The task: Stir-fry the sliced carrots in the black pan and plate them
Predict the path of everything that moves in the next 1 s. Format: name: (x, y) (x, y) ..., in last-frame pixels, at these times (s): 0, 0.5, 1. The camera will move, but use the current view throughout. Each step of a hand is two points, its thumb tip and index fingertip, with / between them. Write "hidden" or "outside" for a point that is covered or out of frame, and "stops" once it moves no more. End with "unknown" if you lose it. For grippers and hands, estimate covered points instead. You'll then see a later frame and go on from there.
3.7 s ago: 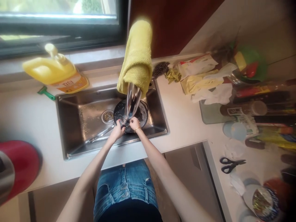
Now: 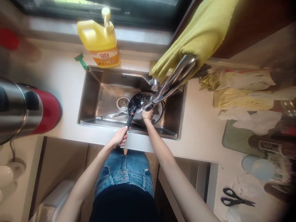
left hand: (129, 125)/(131, 129) (133, 111)/(134, 121) (134, 112)/(135, 121)

